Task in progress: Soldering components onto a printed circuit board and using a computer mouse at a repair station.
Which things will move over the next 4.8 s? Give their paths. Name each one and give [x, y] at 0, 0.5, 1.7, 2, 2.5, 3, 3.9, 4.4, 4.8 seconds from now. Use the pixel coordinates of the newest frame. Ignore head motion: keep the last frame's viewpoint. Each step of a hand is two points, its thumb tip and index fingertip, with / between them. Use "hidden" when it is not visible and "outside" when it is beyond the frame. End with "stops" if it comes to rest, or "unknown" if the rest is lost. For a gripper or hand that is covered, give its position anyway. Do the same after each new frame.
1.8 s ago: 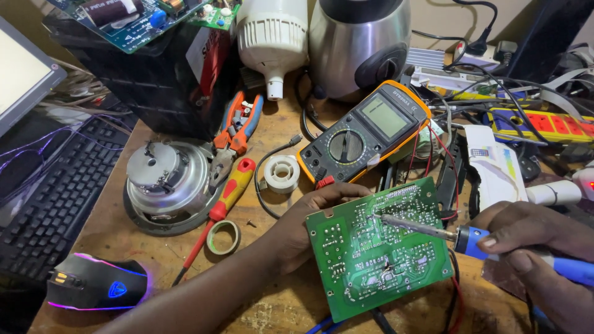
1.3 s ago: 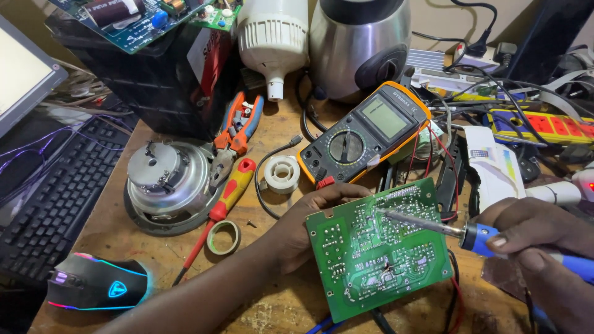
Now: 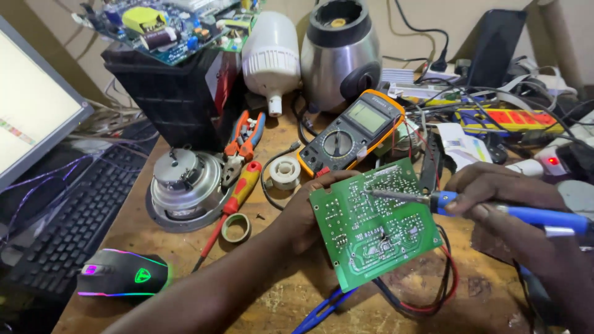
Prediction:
blue and grey soldering iron: [473, 207] [486, 193] [477, 199] [476, 199] [476, 198] [476, 197] [470, 207] [465, 224] [475, 216]
right hand: [473, 209]/[454, 217] [501, 190]/[477, 194] [492, 196]/[471, 203] [487, 194]/[463, 202] [488, 197]/[464, 203] [492, 198]/[466, 203] [483, 211]/[458, 218] [469, 234]/[446, 242] [477, 231]/[457, 232]

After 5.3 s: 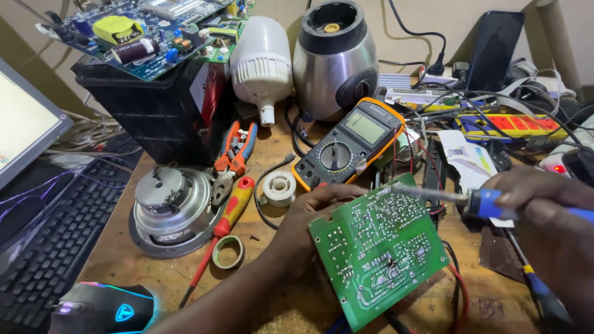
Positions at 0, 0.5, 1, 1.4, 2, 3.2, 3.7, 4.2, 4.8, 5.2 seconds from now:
green printed circuit board: [378, 250] [396, 272] [396, 272] [396, 272] [396, 272] [396, 272] [396, 272] [398, 270] [481, 289] [541, 302]
blue and grey soldering iron: [506, 206] [518, 183] [508, 187] [504, 190] [501, 191] [498, 192] [497, 193] [500, 186] [474, 177] [510, 188]
small black capacitor: hidden [352, 195] [356, 205] [350, 210] [354, 220] [344, 212] hidden hidden hidden hidden
left hand: [353, 204]/[362, 194] [343, 197]/[350, 183] [353, 217]/[352, 201] [361, 227]/[353, 207] [364, 234]/[349, 215] [348, 218]/[340, 207] [354, 224]/[344, 235] [367, 235]/[362, 238] [415, 309]/[449, 262] [398, 295]/[422, 292]
right hand: [531, 209]/[504, 206] [543, 175]/[516, 172] [529, 179]/[499, 173] [522, 182]/[495, 177] [521, 182]/[493, 177] [519, 183]/[490, 178] [516, 183]/[490, 178] [523, 178]/[492, 172] [499, 247]/[468, 175] [515, 230]/[523, 191]

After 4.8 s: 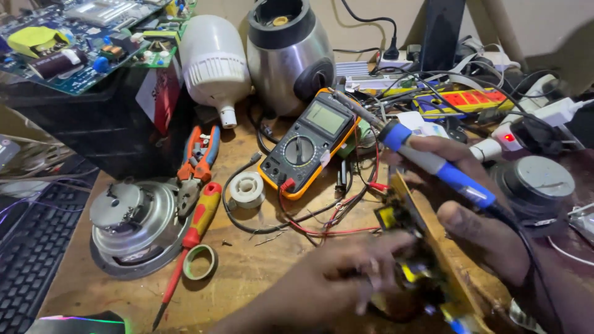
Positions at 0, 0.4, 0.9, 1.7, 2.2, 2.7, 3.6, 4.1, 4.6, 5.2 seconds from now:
green printed circuit board: [431, 255] [482, 258] [499, 265] [505, 278] [363, 234] [358, 231] stops
blue and grey soldering iron: [413, 150] [448, 156] [466, 158] [466, 156] [481, 174] [442, 189] [443, 196] [437, 187] [440, 188] [438, 201]
left hand: [377, 284]/[406, 235] [366, 273]/[387, 267] [470, 288]/[448, 256] [456, 269]/[436, 271] [340, 226]/[349, 219] [334, 214]/[345, 214] stops
right hand: [438, 213]/[411, 149] [456, 195]/[460, 157] [460, 196]/[481, 162] [463, 191]/[477, 159] [527, 152]/[495, 172] [464, 159]/[447, 186] [465, 169]/[448, 196] [453, 151]/[438, 178] [457, 151]/[441, 179] [464, 182]/[449, 213]

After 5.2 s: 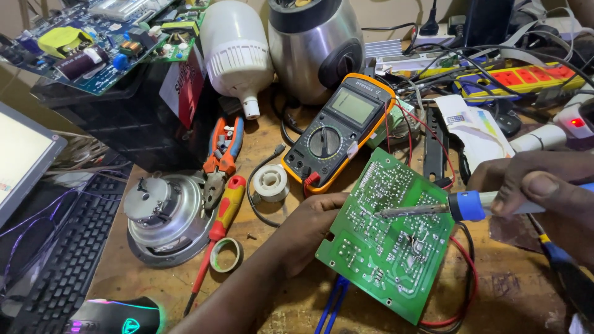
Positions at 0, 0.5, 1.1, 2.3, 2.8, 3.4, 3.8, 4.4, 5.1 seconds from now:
green printed circuit board: [388, 234] [388, 235] [388, 231] [389, 232] [384, 230] [369, 209] [369, 210] [369, 209] [372, 213]
blue and grey soldering iron: [490, 204] [484, 188] [485, 183] [486, 186] [478, 182] [469, 176] [471, 182] stops
left hand: [362, 212]/[373, 215] [363, 213]/[372, 218] [360, 214]/[375, 211] [363, 212]/[376, 212] [354, 211]/[372, 208] [345, 199]/[355, 185] [346, 200]/[355, 184] [331, 173]/[347, 187] [343, 174]/[359, 186]
right hand: [526, 183]/[503, 217] [511, 155]/[492, 184] [515, 155]/[492, 183] [517, 156]/[495, 186] [503, 148]/[481, 176] [484, 156]/[461, 177] [482, 161]/[462, 178] [485, 157]/[462, 174] [487, 157]/[465, 179]

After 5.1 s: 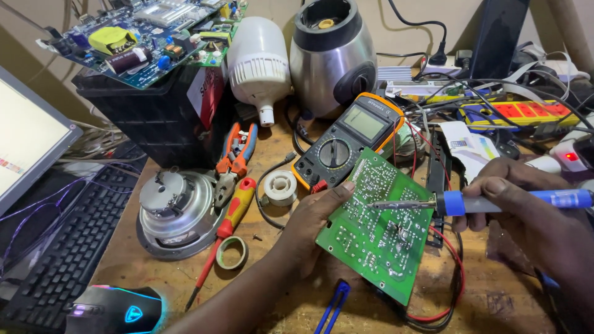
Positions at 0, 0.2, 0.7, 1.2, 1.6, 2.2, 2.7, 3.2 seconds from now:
left hand: [352, 186]/[365, 199] [353, 186]/[368, 198] [351, 186]/[365, 196] [352, 187]/[367, 196] [353, 187]/[366, 196] [352, 188]/[367, 196] [350, 188]/[366, 193] [338, 184]/[354, 189]
right hand: [488, 182]/[466, 200] [493, 180]/[470, 195] [489, 179]/[466, 193] [491, 180]/[466, 194] [492, 178]/[467, 195] [492, 182]/[469, 195] [487, 195]/[472, 210] [484, 187]/[463, 196]

